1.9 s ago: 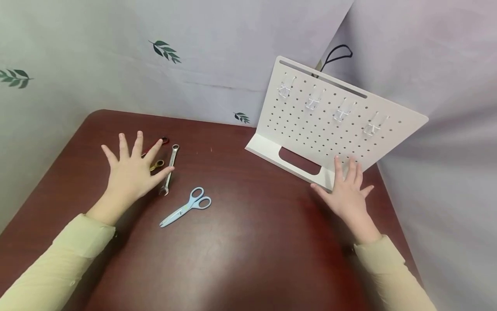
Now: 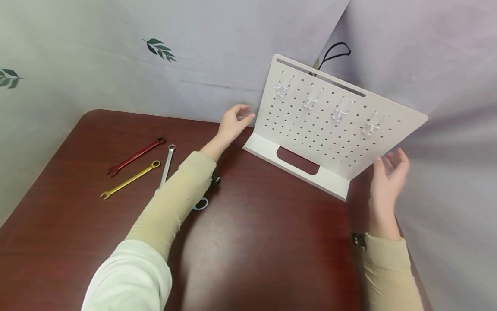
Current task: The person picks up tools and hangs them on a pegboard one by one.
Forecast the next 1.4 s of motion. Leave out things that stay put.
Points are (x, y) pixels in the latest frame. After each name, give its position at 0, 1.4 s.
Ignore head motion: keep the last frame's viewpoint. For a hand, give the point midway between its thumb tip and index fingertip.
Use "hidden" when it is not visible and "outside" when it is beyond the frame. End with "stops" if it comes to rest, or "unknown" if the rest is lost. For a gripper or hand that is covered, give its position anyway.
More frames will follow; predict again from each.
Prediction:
left hand: (249, 109) (260, 110)
right hand: (391, 152) (378, 148)

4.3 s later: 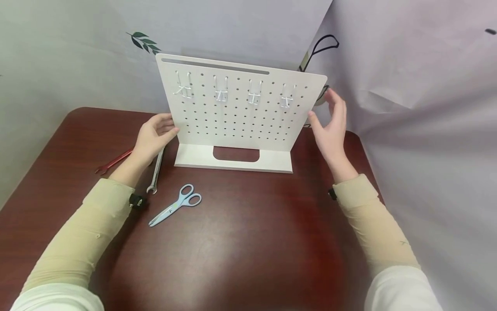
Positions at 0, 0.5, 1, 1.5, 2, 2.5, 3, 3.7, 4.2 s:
red wrench: (125, 155) (125, 155) (125, 155) (125, 155) (125, 155) (125, 155) (135, 150) stops
left hand: (170, 121) (169, 121) (168, 121) (163, 125) (137, 133) (126, 144) (124, 150) stops
right hand: (318, 98) (312, 68) (297, 75) stops

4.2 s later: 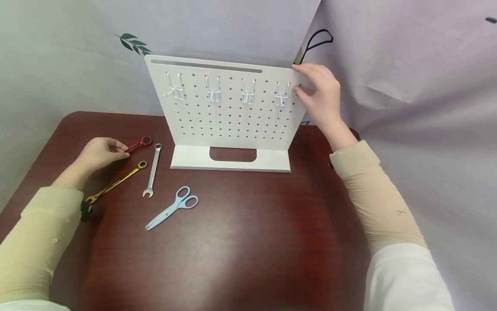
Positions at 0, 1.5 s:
red wrench: (126, 152) (135, 119)
left hand: (118, 154) (133, 117)

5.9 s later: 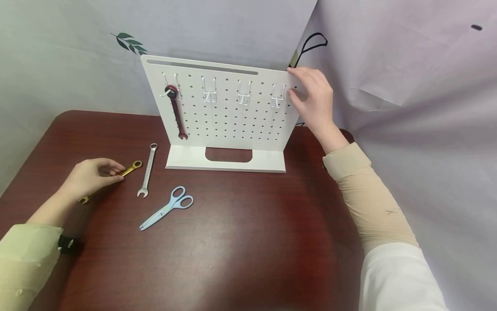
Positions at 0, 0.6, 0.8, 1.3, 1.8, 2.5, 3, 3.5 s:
gold wrench: (115, 179) (115, 178) (116, 179) (117, 179) (117, 182) (112, 182) (119, 166) (146, 153)
left hand: (115, 175) (116, 174) (116, 175) (117, 176) (117, 178) (117, 174) (128, 154) (150, 139)

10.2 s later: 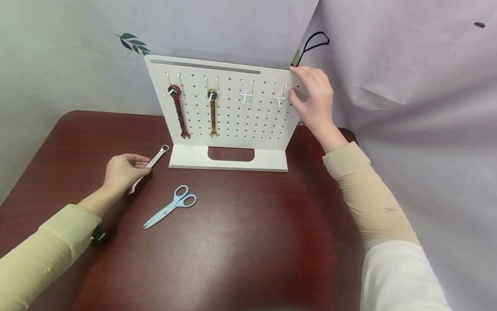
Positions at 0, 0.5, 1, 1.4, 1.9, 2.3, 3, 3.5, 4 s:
silver wrench: (148, 168) (149, 168) (160, 165) (178, 159) (199, 150) (221, 137) (238, 130) (240, 125) (242, 121)
left hand: (142, 166) (143, 168) (154, 164) (171, 158) (194, 147) (215, 136) (233, 129) (235, 123) (238, 119)

